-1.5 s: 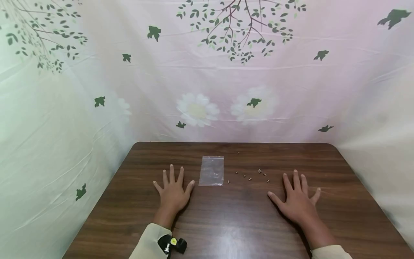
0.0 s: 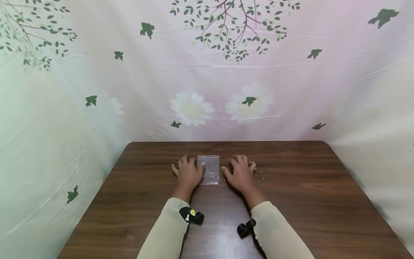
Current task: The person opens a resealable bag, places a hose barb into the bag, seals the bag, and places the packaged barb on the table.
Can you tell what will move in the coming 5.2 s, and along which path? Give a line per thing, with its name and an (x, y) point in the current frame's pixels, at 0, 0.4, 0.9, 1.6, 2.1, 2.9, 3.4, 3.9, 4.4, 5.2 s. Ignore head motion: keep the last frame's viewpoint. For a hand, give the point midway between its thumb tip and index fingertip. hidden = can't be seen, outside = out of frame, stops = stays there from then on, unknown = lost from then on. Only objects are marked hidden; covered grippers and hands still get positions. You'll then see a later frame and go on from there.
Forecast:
clear resealable plastic bag: (210, 170) (210, 170) (209, 170) (210, 170) (207, 170) (206, 174) (209, 178) stops
left hand: (202, 162) (204, 162) (205, 164) (205, 162) (199, 159) (203, 161) (210, 162) (213, 168) stops
right hand: (229, 165) (221, 165) (219, 167) (219, 169) (218, 166) (218, 163) (220, 171) (218, 175) (214, 179) (216, 177)

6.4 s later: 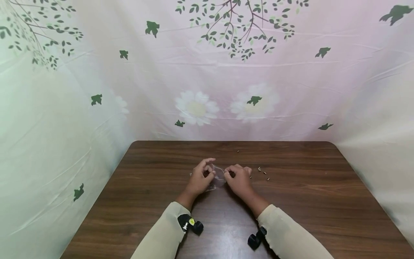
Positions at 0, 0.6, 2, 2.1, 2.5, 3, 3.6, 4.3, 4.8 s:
small metal hose barb: hidden hidden hidden hidden hidden (228, 180) (228, 179) (225, 169) (219, 168)
right hand: (228, 174) (220, 181) (222, 171) (222, 170) (226, 171) (230, 179) (231, 182) (227, 172) (222, 171)

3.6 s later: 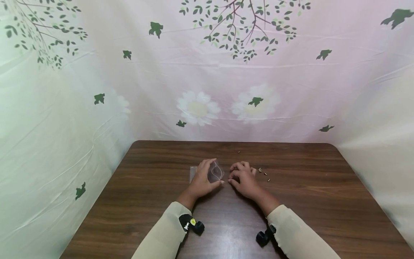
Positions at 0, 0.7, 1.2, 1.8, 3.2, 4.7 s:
small metal hose barb: (229, 180) (226, 170) (220, 169) hidden hidden hidden
right hand: (232, 183) (228, 173) (223, 172) (238, 171) (230, 172) (248, 175)

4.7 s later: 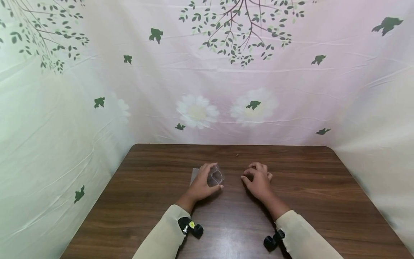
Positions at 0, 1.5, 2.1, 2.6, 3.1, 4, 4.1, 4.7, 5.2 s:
small metal hose barb: (243, 176) (222, 174) hidden hidden hidden hidden hidden hidden hidden
small metal hose barb: hidden hidden hidden hidden (248, 179) (248, 179) (246, 178) (230, 177) (219, 178)
right hand: (246, 178) (225, 177) (235, 176) (248, 178) (252, 180) (252, 181) (251, 180) (234, 180) (223, 180)

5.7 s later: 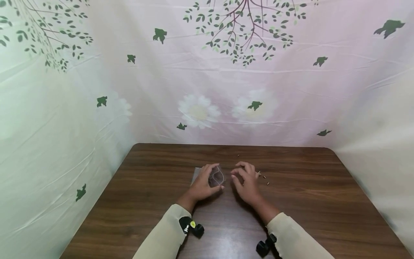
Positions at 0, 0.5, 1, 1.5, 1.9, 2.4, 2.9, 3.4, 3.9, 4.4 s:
small metal hose barb: (265, 177) (264, 177) (264, 176) (264, 176) (264, 175) (264, 175) (260, 170) (245, 168) (225, 172) hidden
right hand: (235, 176) (254, 176) (268, 176) (269, 178) (269, 177) (269, 176) (265, 172) (249, 170) (228, 174) (235, 173)

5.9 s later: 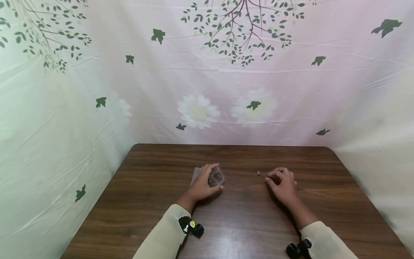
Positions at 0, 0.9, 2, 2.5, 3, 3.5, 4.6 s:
small metal hose barb: hidden (267, 182) (241, 176) (228, 176) (222, 174) hidden hidden
right hand: (272, 180) (272, 185) (245, 179) (232, 178) (225, 177) (240, 175) (263, 178)

